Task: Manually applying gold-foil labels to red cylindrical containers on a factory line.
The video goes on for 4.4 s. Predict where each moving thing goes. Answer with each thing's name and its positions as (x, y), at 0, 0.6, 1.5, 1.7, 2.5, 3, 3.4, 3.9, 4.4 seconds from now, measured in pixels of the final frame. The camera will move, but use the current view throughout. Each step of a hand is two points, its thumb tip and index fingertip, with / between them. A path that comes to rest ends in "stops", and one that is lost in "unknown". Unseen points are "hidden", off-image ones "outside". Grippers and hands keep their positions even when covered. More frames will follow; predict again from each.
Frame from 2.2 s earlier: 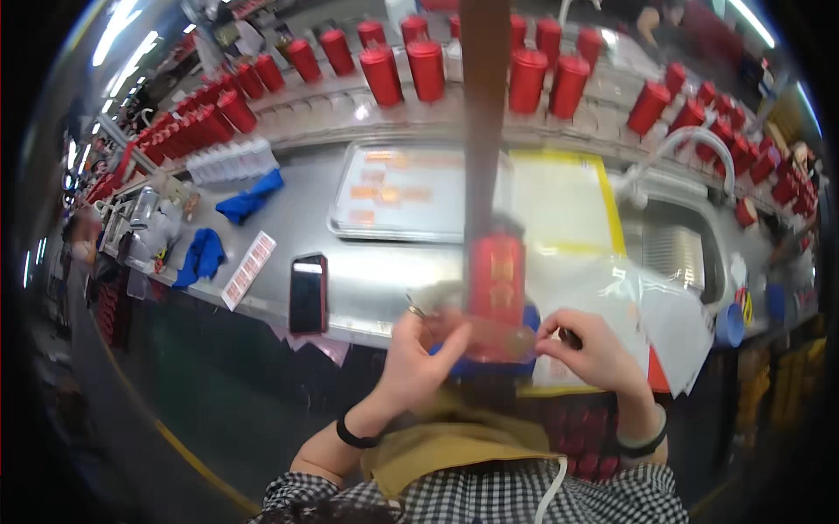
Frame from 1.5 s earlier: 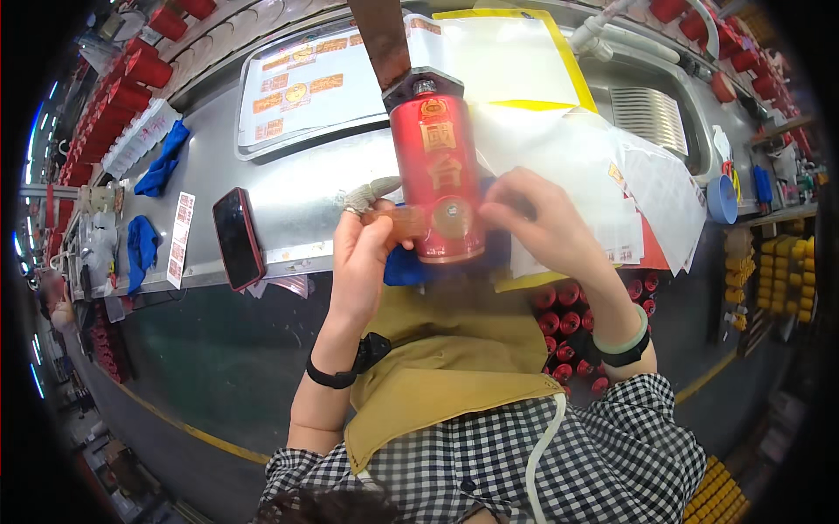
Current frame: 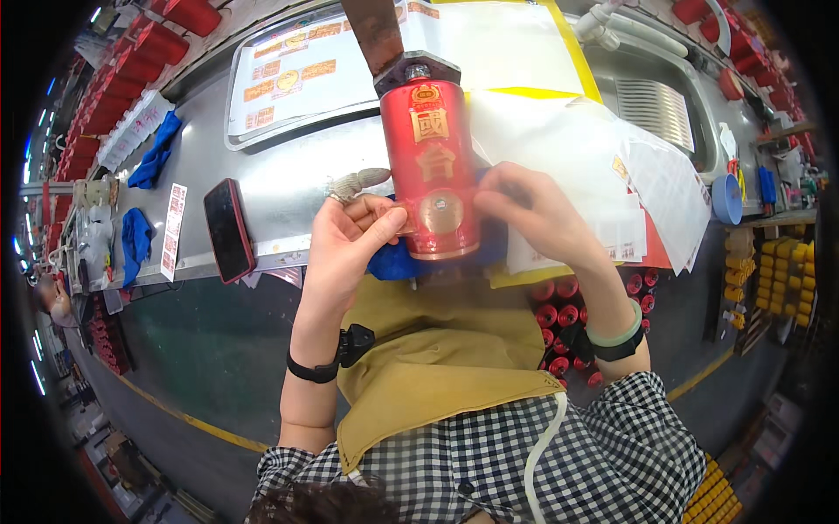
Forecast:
small dark scraper card: hidden hidden hidden hidden hidden (533, 174) (524, 183) (512, 194) (506, 196)
left hand: (399, 210)/(381, 196) (398, 209)/(386, 183) (399, 211)/(387, 181) (398, 208)/(385, 175) (391, 208)/(383, 181) (383, 205)/(371, 171) (378, 186)/(374, 152) (433, 213)/(390, 142) (429, 213)/(404, 152)
right hand: (477, 199)/(480, 201) (475, 197)/(478, 200) (473, 198)/(478, 200) (474, 198)/(480, 201) (478, 198)/(479, 199) (510, 171)/(524, 146) (478, 176)/(461, 148) (469, 204)/(486, 158) (462, 222)/(472, 163)

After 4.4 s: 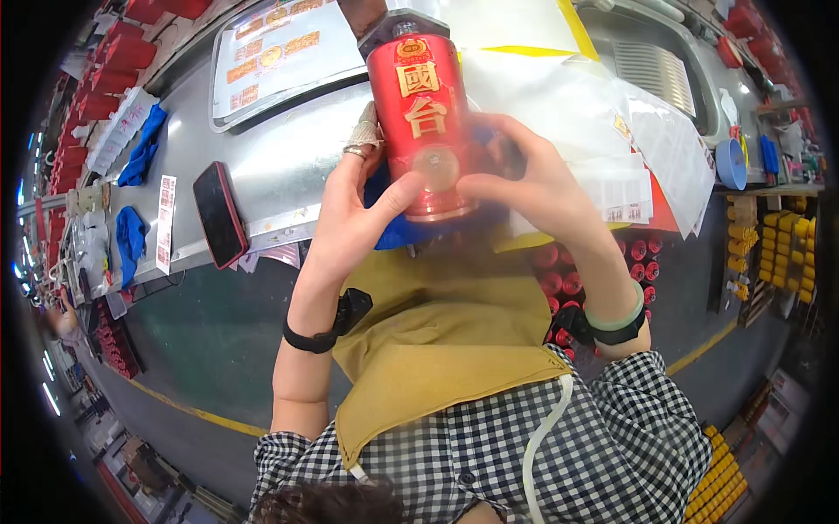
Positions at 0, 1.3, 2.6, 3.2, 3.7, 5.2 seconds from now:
small dark scraper card: (505, 155) (509, 159) (508, 184) (511, 168) stops
left hand: (423, 175)/(393, 115) (419, 169)/(393, 99) (407, 173)/(392, 97) (431, 172)/(398, 101) (430, 177)/(397, 104) (445, 167)/(395, 97)
right hand: (459, 183)/(466, 123) (467, 157)/(464, 128) (488, 177)/(492, 167) (478, 165)/(500, 151) (478, 175)/(505, 155) (478, 166)/(510, 149)

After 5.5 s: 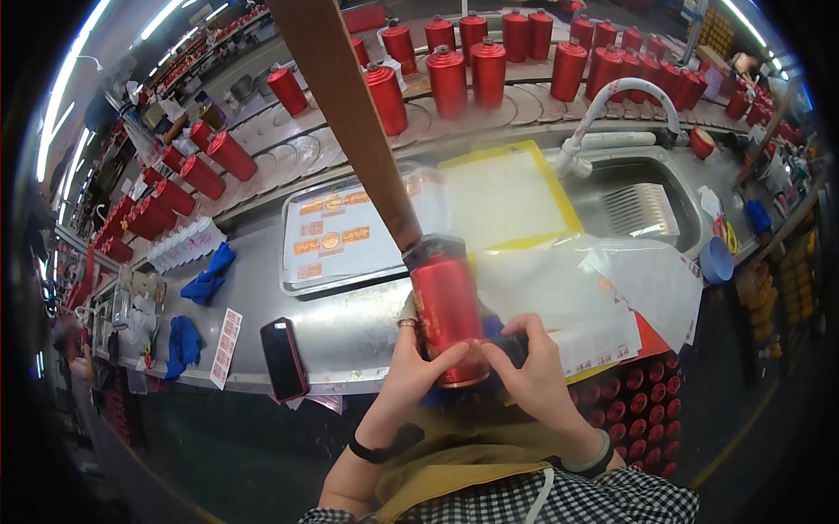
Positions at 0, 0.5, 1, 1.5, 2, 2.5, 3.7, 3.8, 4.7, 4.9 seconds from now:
gold-foil label strip: (458, 352) (454, 346) (456, 346) (456, 348) (457, 346) (458, 348) (452, 349) (457, 348) (440, 350) (445, 351)
small dark scraper card: (510, 350) (515, 339) (515, 342) (514, 342) (513, 341) (511, 340) (511, 333) (507, 330) (470, 326) (495, 302)
left hand: (465, 346)/(431, 293) (434, 330)/(422, 290) (449, 351)/(420, 294) unknown
right hand: (488, 348)/(509, 333) (490, 337)/(511, 322) (491, 338)/(512, 324) (489, 339)/(509, 325) (488, 340)/(509, 325) (488, 338)/(508, 324) (516, 327)/(518, 316) (511, 328)/(513, 316) (475, 338)/(461, 316) (499, 308)/(493, 289)

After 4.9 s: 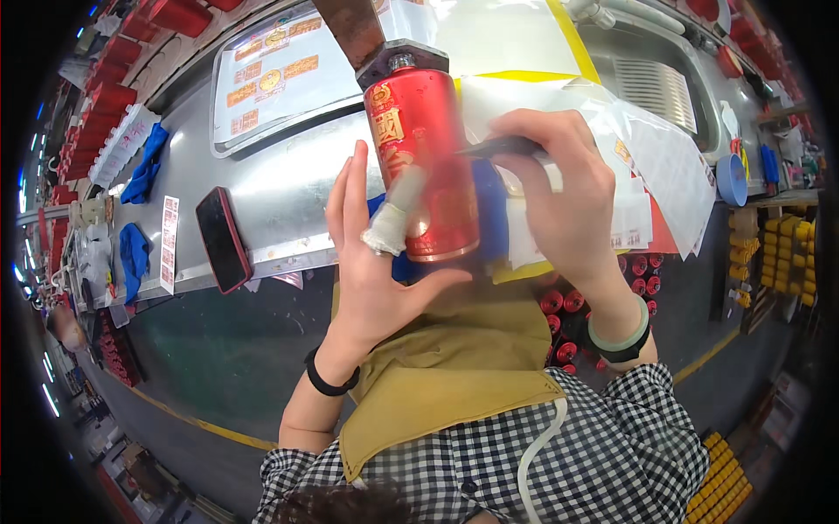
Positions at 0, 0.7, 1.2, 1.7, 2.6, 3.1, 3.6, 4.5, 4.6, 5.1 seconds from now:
gold-foil label strip: (417, 217) (410, 218) (410, 216) (411, 212) (411, 210) (477, 193) (449, 210) (438, 217) (436, 217) (431, 216)
small dark scraper card: (496, 148) (472, 184) (500, 206) (504, 228) (485, 238) (533, 200) (509, 194) (493, 223) (490, 223) (515, 199)
left hand: (462, 265)/(403, 165) (459, 249)/(380, 164) (443, 222)/(377, 141) (445, 215)/(378, 126) (434, 206)/(376, 127) (454, 243)/(378, 137) (395, 214)/(361, 163) (379, 221)/(364, 174) (372, 218)/(365, 179) (400, 219)/(381, 180)
right hand: (501, 159)/(495, 129) (489, 198)/(482, 182) (507, 197)/(498, 169) (511, 223)/(507, 201) (496, 235)/(490, 220) (490, 199)/(507, 178) (465, 194)/(479, 184) (441, 285)/(483, 135) (440, 271)/(475, 138) (459, 231)/(477, 149)

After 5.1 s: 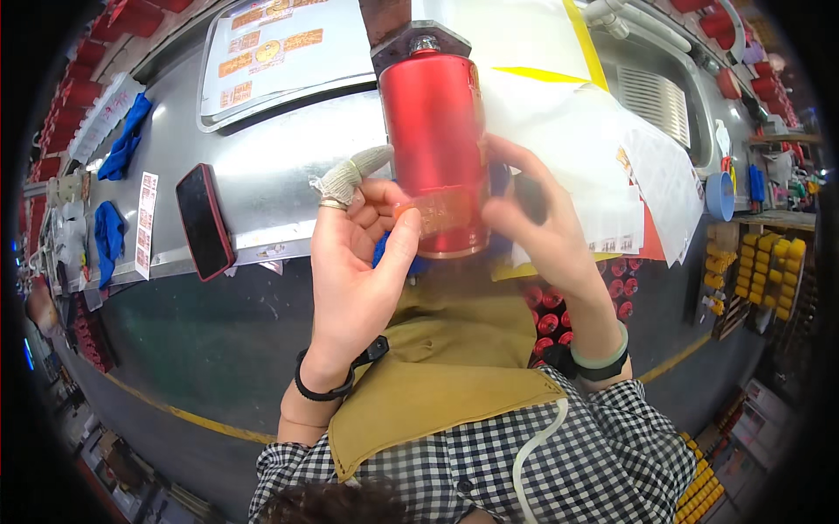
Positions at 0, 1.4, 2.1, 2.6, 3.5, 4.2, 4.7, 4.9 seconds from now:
left hand: (413, 211)/(393, 167) (417, 200)/(378, 148) (417, 198)/(376, 148) (417, 198)/(374, 147) (415, 194)/(407, 150) (413, 227)/(375, 177) (406, 209)/(380, 163) (410, 207)/(384, 163)
right hand: (471, 227)/(490, 143) (474, 198)/(483, 144) (460, 203)/(481, 146) (453, 211)/(482, 142) (464, 212)/(491, 142) stops

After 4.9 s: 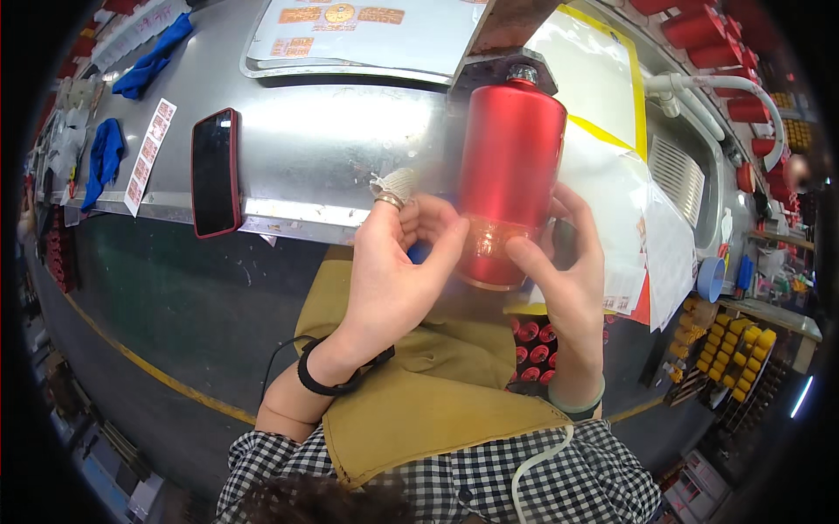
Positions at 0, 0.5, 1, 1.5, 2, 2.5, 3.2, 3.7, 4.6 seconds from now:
left hand: (456, 226)/(439, 173) (454, 227)/(435, 166) (493, 233)/(464, 159) (459, 231)/(443, 176) (463, 227)/(436, 159) (467, 224)/(444, 200) (502, 293)/(472, 219) (489, 263)/(508, 230) (482, 271)/(468, 207)
right hand: (503, 245)/(543, 184) (506, 244)/(544, 184) (507, 242)/(543, 183) (508, 243)/(544, 183) (497, 248)/(545, 183) (495, 247)/(545, 184) (538, 235)/(548, 186) (562, 225)/(543, 187) (568, 220)/(541, 189)

